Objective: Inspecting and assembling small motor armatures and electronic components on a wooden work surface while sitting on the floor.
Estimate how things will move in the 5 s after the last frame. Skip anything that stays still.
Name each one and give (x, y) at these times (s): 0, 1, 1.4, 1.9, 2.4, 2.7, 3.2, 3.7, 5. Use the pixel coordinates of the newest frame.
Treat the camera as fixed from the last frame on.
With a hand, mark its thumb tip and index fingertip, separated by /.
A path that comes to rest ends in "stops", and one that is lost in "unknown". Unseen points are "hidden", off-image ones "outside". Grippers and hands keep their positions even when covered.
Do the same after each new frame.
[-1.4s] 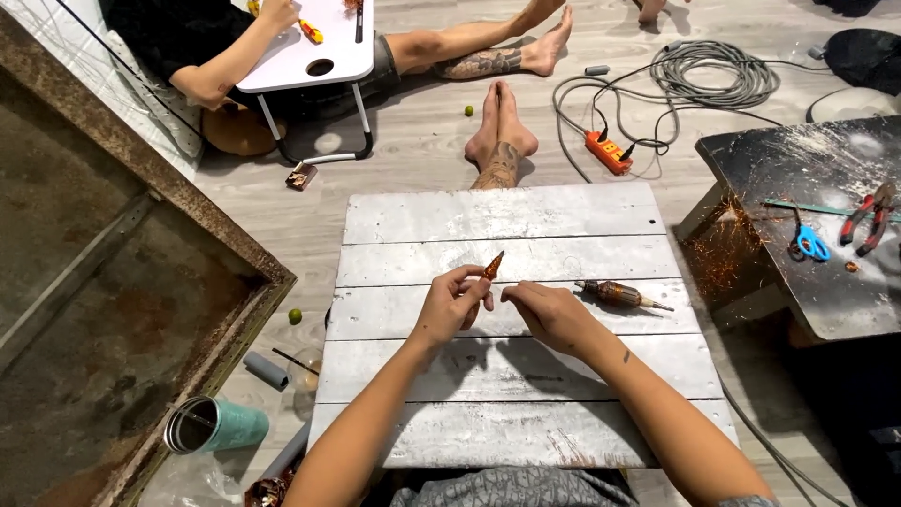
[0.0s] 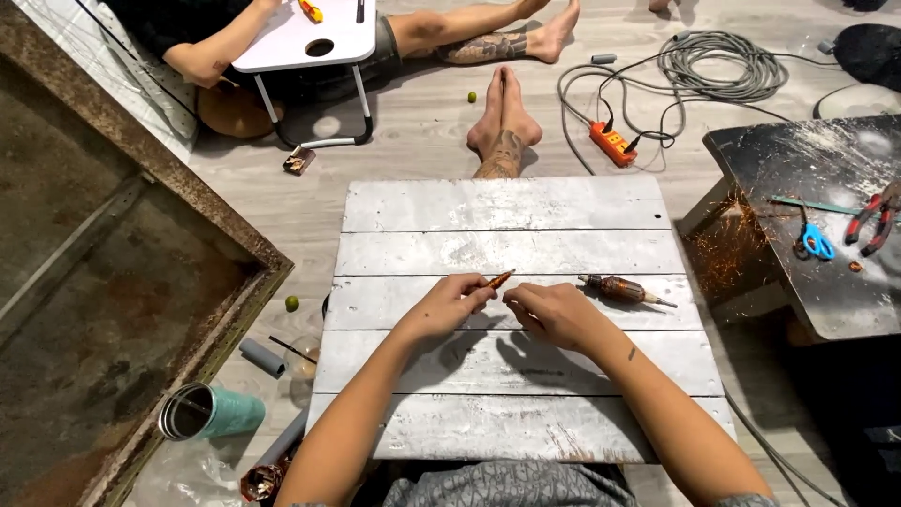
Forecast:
slim copper wire spindle: (491, 286) (496, 299) (492, 290) (500, 318) (491, 286) (507, 306) (509, 319) (501, 288) (462, 243)
brown motor armature with shaft: (622, 289) (622, 289) (622, 289) (622, 289) (622, 289) (622, 289) (622, 289) (622, 289) (586, 303)
left hand: (488, 292)/(490, 305) (495, 308)/(493, 318) (491, 295)/(489, 309) (501, 325)/(499, 338) (490, 293)/(490, 307) (504, 315)/(503, 326) (504, 327)/(503, 333) (500, 297)/(498, 306) (467, 249)/(469, 266)
right hand: (515, 302)/(515, 306) (513, 309)/(515, 313) (516, 302)/(515, 309) (518, 304)/(510, 310) (513, 301)/(512, 308) (516, 305)/(517, 306) (522, 299)/(516, 303) (518, 301)/(517, 300) (600, 322)/(583, 295)

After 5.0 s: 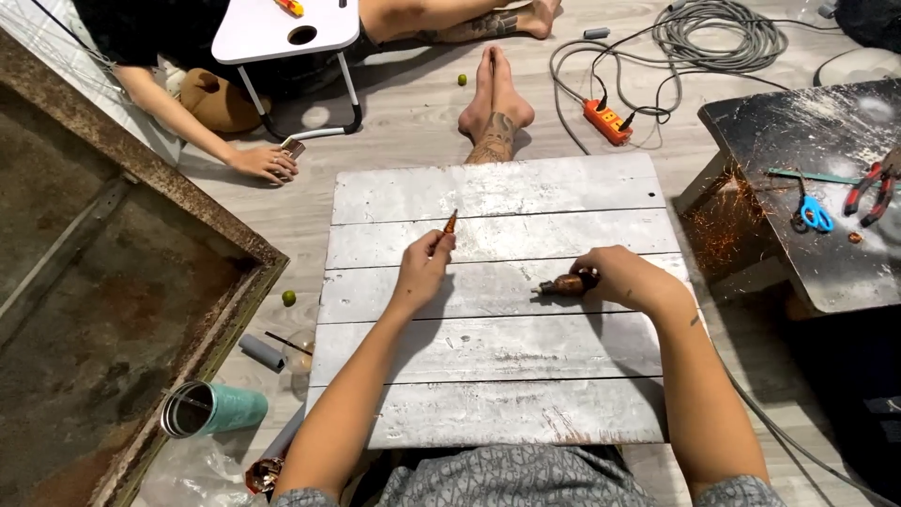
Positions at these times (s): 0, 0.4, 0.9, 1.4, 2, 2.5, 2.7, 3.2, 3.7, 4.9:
slim copper wire spindle: (448, 230) (421, 220) (394, 208) (392, 207) (385, 206) (416, 229) (391, 218) (354, 204) (328, 198) (274, 236)
brown motor armature with shaft: (574, 284) (547, 272) (542, 261) (538, 263) (531, 256) (533, 250) (534, 255) (562, 224) (574, 227) (608, 240)
left hand: (452, 235)/(456, 252) (427, 218)/(431, 238) (396, 209)/(407, 230) (394, 207)/(405, 229) (388, 208)/(401, 228) (421, 230)/(429, 251) (396, 220)/(408, 240) (351, 204)/(371, 222) (327, 201)/(348, 216) (277, 237)/(297, 259)
right hand: (590, 303)/(573, 277) (562, 288)/(550, 263) (552, 275)/(541, 247) (548, 266)/(538, 244) (542, 247)/(528, 236) (541, 239)/(536, 240) (542, 249)/(539, 246) (547, 237)/(574, 217) (590, 236)/(585, 218) (616, 261)/(622, 230)

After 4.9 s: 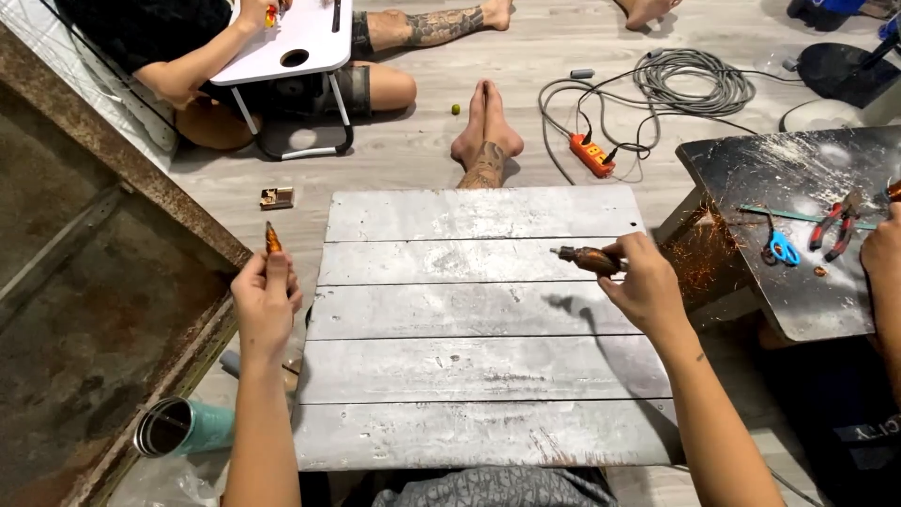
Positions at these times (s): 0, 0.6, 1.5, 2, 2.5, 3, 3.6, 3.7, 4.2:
slim copper wire spindle: (275, 246) (347, 235) (450, 269) (483, 321) (460, 269) (455, 275) (468, 316) (460, 303) (457, 272)
brown motor armature with shaft: (595, 261) (586, 275) stops
left hand: (278, 247)/(296, 270) (354, 237)/(360, 253) (456, 271)/(447, 286) (472, 327)/(473, 335) (452, 280)/(456, 291) (447, 281)/(454, 301) (460, 320)/(456, 337) (458, 309)/(456, 328) (456, 276)/(450, 301)
right hand: (603, 281)/(608, 252) (593, 291)/(592, 264) (474, 292)/(465, 290) (504, 287)/(490, 291) (485, 295)/(475, 298) (488, 302)/(480, 305) (489, 298)/(479, 309) (481, 302)/(475, 307) (525, 411)/(495, 393)

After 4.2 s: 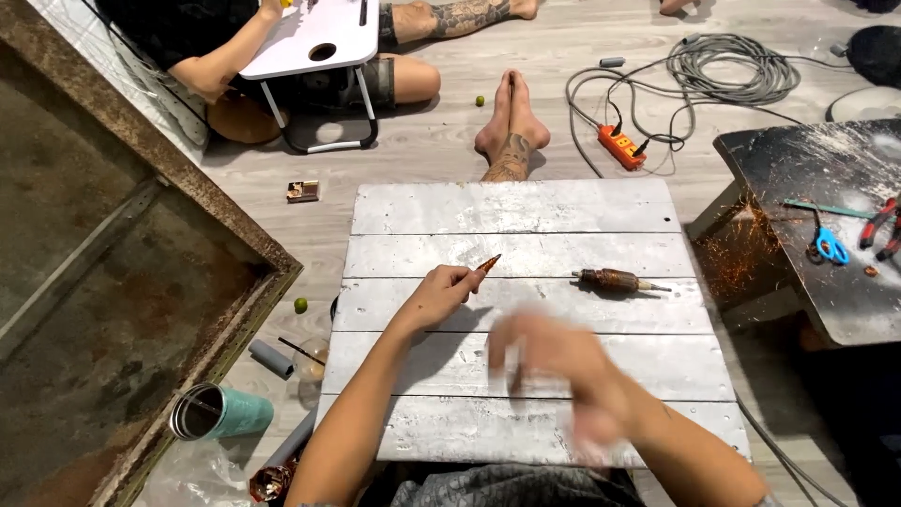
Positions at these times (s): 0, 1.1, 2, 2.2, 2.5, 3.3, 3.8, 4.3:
slim copper wire spindle: (483, 269) (473, 261) (498, 298) (486, 273) (504, 303) (497, 277) (497, 277) (481, 269)
brown motor armature with shaft: (617, 280) (617, 280) (617, 280) (617, 280) (617, 280) (608, 282) (604, 284) (593, 276)
left hand: (482, 274)/(476, 298) (470, 266)/(469, 292) (502, 310)/(494, 316) (485, 291)/(484, 296) (498, 313)/(501, 324) (516, 278)/(492, 310) (513, 275)/(489, 308) (497, 268)/(476, 301)
right hand: (563, 420)/(527, 397) (502, 291)/(501, 267) (527, 289)/(511, 289) (524, 299)/(503, 293) (532, 288)/(510, 283) (550, 291)/(548, 273) (611, 303)/(599, 277) (603, 294)/(586, 263)

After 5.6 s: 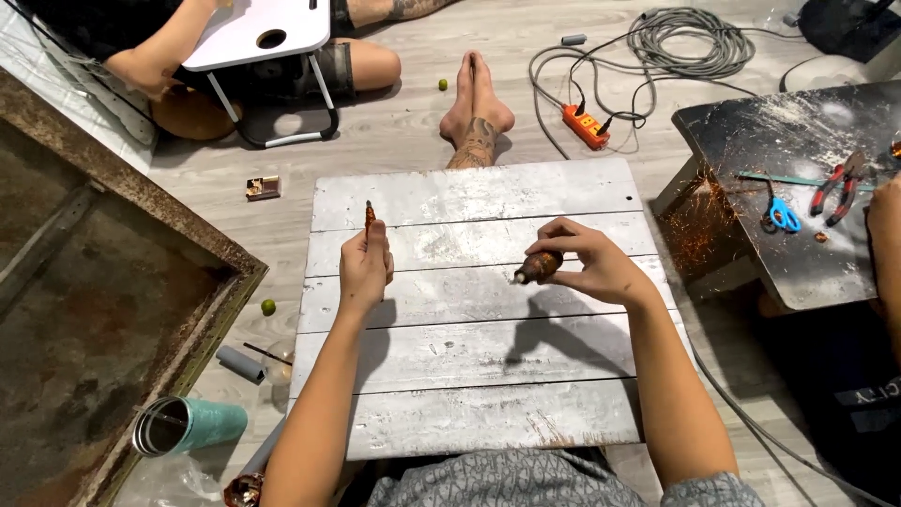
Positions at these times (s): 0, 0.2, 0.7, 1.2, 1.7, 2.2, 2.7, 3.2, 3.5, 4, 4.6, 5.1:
slim copper wire spindle: (370, 223) (364, 220) (406, 252) (332, 219) (286, 214) (338, 223) (435, 259) (455, 289) (481, 320) (461, 269) (464, 272) (474, 309)
brown motor armature with shaft: (543, 263) (549, 231) (543, 227) (540, 261) (537, 212) (548, 225) (538, 229) stops
left hand: (376, 215)/(386, 262) (371, 216)/(383, 261) (427, 247)/(407, 275) (337, 215)/(358, 255) (286, 215)/(314, 248) (345, 219)/(362, 268) (452, 263)/(431, 292) (475, 295)/(445, 317) (480, 326)/(456, 348) (460, 283)/(459, 293) (459, 282)/(459, 295) (464, 315)/(460, 329)
right hand: (537, 279)/(525, 248) (541, 252)/(542, 218) (535, 243)/(551, 218) (549, 271)/(532, 248) (539, 223)/(535, 208) (543, 235)/(560, 215) (503, 268)/(498, 229) (485, 292)/(466, 292) (506, 285)/(483, 288) (494, 284)/(473, 282) (495, 292)/(484, 297) (486, 299)/(492, 308)

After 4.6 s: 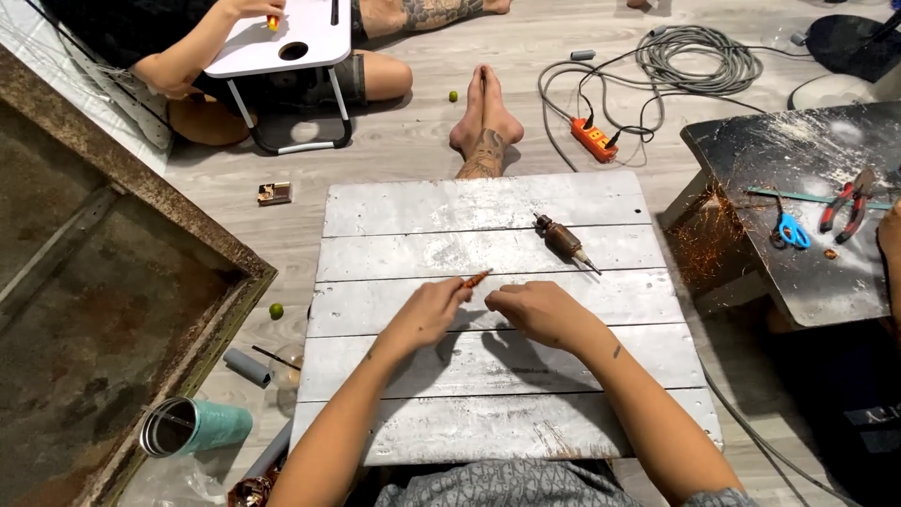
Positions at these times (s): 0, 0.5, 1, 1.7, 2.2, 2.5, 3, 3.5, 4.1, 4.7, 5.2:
slim copper wire spindle: (473, 282) (482, 318) (487, 328) (485, 317) (493, 324) (471, 276) (492, 324) (480, 285) (454, 267) (391, 232) (352, 225)
brown motor armature with shaft: (562, 241) (562, 241) (562, 241) (562, 241) (562, 241) (562, 241) (562, 241) (562, 241) (516, 273) (518, 279) (526, 252)
left hand: (468, 292)/(467, 304) (472, 324)/(467, 338) (480, 329)/(481, 339) (476, 322)/(476, 333) (485, 326)/(480, 344) (468, 287)/(467, 302) (482, 326)/(485, 337) (486, 289)/(468, 318) (464, 263)/(447, 303) (394, 231)/(395, 276) (348, 225)/(372, 266)
right hand: (503, 302)/(492, 306) (495, 309)/(501, 318) (492, 304)/(502, 305) (498, 293)/(508, 301) (503, 287)/(510, 291) (490, 293)/(500, 298) (498, 292)/(507, 298) (492, 293)/(498, 297) (521, 305)/(524, 239) (539, 290)/(523, 264) (531, 264)/(524, 237)

